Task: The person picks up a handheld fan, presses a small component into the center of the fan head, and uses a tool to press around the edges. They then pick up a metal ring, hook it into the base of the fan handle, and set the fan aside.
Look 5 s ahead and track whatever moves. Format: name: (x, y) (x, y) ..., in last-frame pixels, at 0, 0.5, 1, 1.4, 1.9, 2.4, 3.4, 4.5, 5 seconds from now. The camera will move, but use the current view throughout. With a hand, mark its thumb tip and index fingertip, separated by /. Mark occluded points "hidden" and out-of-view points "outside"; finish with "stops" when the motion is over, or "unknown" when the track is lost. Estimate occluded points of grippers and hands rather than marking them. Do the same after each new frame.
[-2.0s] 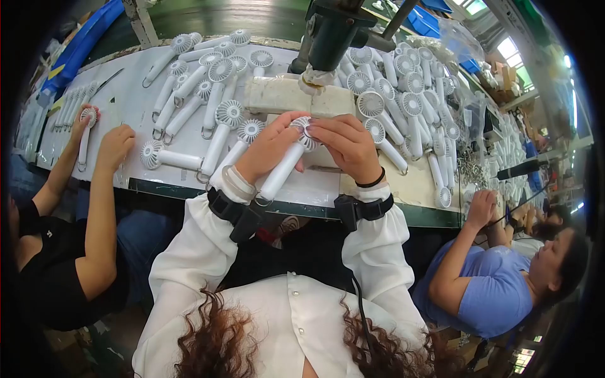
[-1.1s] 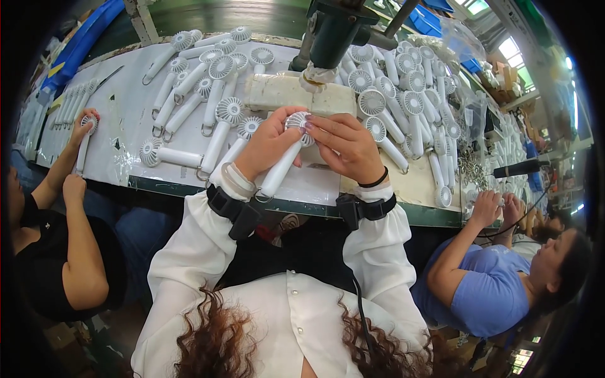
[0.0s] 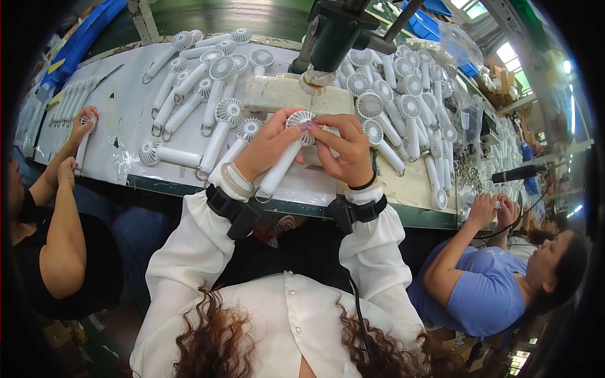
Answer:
white handheld fan: (285, 157) (285, 155) (286, 153) (291, 134) (295, 133) (293, 121) (289, 113) (272, 151) (173, 137)
white handheld fan: (383, 147) (383, 147) (383, 147) (383, 147) (383, 147) (383, 147) (383, 147) (383, 147) (348, 130)
metal hand press lever: (404, 19) (404, 19) (404, 19) (404, 19) (404, 19) (380, 30) (362, 79) (340, 12) (340, 12)
left hand: (301, 129)/(304, 115) (301, 123)/(305, 114) (300, 124)/(300, 114) (294, 156)/(287, 131) (298, 151)/(290, 132) (294, 140)/(285, 123) (290, 129)/(278, 116) (269, 172)/(261, 157) (172, 150)/(163, 144)
right hand: (325, 140)/(310, 128) (324, 143)/(311, 127) (313, 145)/(306, 121) (315, 131)/(309, 111) (311, 133)/(309, 113) outside (375, 148)/(359, 128) (303, 137)/(302, 119) (348, 136)/(352, 123)

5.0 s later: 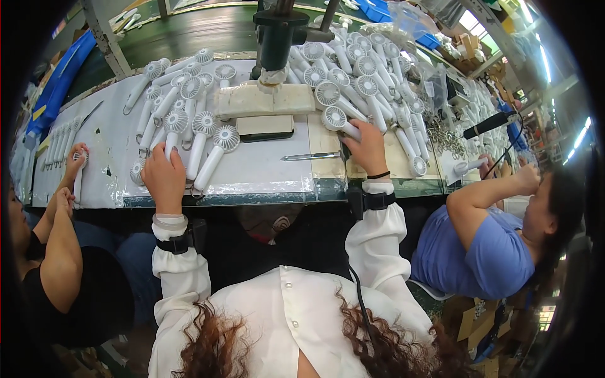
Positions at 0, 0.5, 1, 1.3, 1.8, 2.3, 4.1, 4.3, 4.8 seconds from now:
white handheld fan: (173, 137) (167, 139) (162, 122) (163, 110) (167, 131) stops
white handheld fan: (348, 129) (343, 124) (342, 123) (338, 126) (307, 138) (286, 143) (268, 161) stops
white handheld fan: (199, 144) (199, 144) (195, 121) (193, 107) (196, 119) stops
white handheld fan: (215, 158) (215, 158) (203, 139) (202, 122) (204, 134) stops
white handheld fan: (139, 173) (139, 173) (141, 164) (142, 158) (146, 162) stops
left hand: (172, 150)/(163, 144) (180, 151)/(164, 138) (203, 145)/(189, 121) (203, 131)/(189, 106) (268, 130)/(268, 117) (284, 123)/(299, 122) (289, 138)/(288, 131) stops
right hand: (348, 136)/(352, 123) (347, 128)/(338, 119) (351, 124)/(335, 121) (347, 127)/(332, 120) (316, 141)/(300, 132) (317, 131)/(317, 118) (304, 137)/(298, 130) (301, 136)/(295, 129) (297, 139)/(293, 130)

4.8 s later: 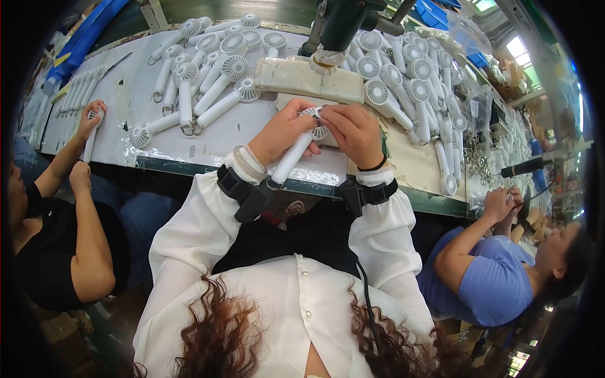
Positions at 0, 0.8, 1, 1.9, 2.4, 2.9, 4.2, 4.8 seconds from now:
left hand: (316, 120)/(315, 112) (313, 121)/(324, 107) (311, 119)/(322, 106) (309, 120)/(321, 106) (311, 116)/(320, 106) (309, 112)/(318, 102) (315, 113)/(318, 102) (314, 110)/(324, 101)
right hand: (326, 122)/(324, 112) (333, 124)/(327, 116) (333, 126)/(325, 117) (338, 132)/(324, 120) (336, 132)/(323, 119) (334, 129)/(321, 115) (341, 118)/(333, 105) (334, 118)/(328, 107)

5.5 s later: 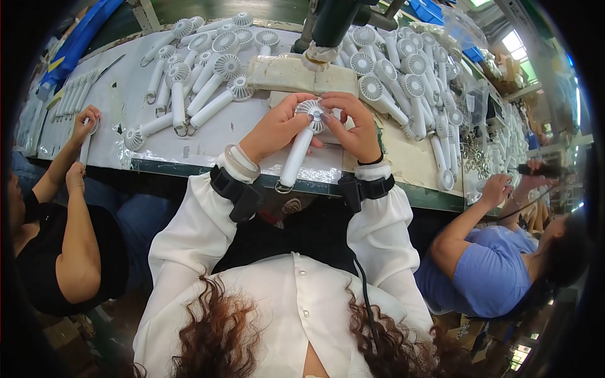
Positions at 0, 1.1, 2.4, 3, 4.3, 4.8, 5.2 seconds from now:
white handheld fan: (302, 140) (306, 105) (303, 90) (310, 96) (256, 107) (211, 60) (212, 61)
metal hand press lever: (393, 9) (393, 9) (382, 72) (425, 9) (402, 13) stops
left hand: (310, 117)/(316, 102) (308, 129)/(299, 112) (300, 108)/(289, 96) (307, 113)/(290, 103) (261, 127)/(252, 113) (213, 79)/(202, 59) (211, 83)/(198, 66)
right hand: (327, 118)/(323, 103) (319, 83)/(332, 76) (338, 146)/(347, 131) unknown

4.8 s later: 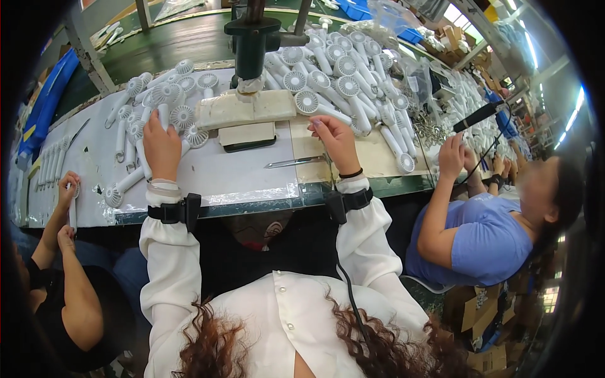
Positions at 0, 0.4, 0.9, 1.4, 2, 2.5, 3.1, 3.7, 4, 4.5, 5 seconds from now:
white handheld fan: (397, 149) (397, 149) (397, 149) (385, 151) (286, 151) (272, 150) (253, 163) (253, 151) (255, 153) (186, 108) (196, 108)
left hand: (170, 127)/(156, 111) (169, 131)/(154, 117) (171, 129)/(158, 115) (203, 136)/(197, 118) (285, 157)/(277, 130) (278, 150)/(275, 142) (257, 156)/(264, 147) (258, 167)/(241, 125) (255, 170)/(242, 141) (190, 126)/(180, 107) (194, 128)/(185, 112)
right hand: (318, 123)/(311, 119) (314, 127)/(308, 124) (361, 138)/(369, 128) (394, 161)/(401, 159) (292, 129)/(292, 142) (298, 117)/(280, 133) (290, 129)/(274, 136) (271, 154)/(262, 124) (272, 153)/(265, 120) (273, 144)/(262, 130) (278, 145)/(270, 136)

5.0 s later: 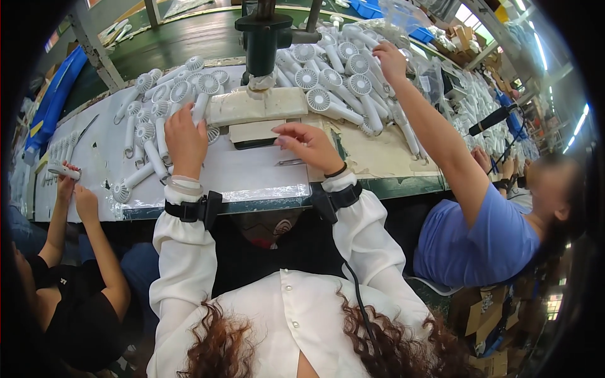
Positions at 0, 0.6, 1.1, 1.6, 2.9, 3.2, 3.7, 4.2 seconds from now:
white handheld fan: (337, 109) (336, 102) (271, 136) (265, 156) (260, 160) (257, 161) stops
left hand: (200, 121)/(191, 104) (271, 139)/(275, 131) (272, 136)/(276, 119) (272, 143)/(276, 132) (264, 138)/(267, 123) stops
right hand: (284, 140)/(277, 130) (339, 113)/(344, 101) (285, 140)/(271, 138) (289, 116)/(283, 114) (285, 128)/(276, 120) (282, 130)/(275, 123) stops

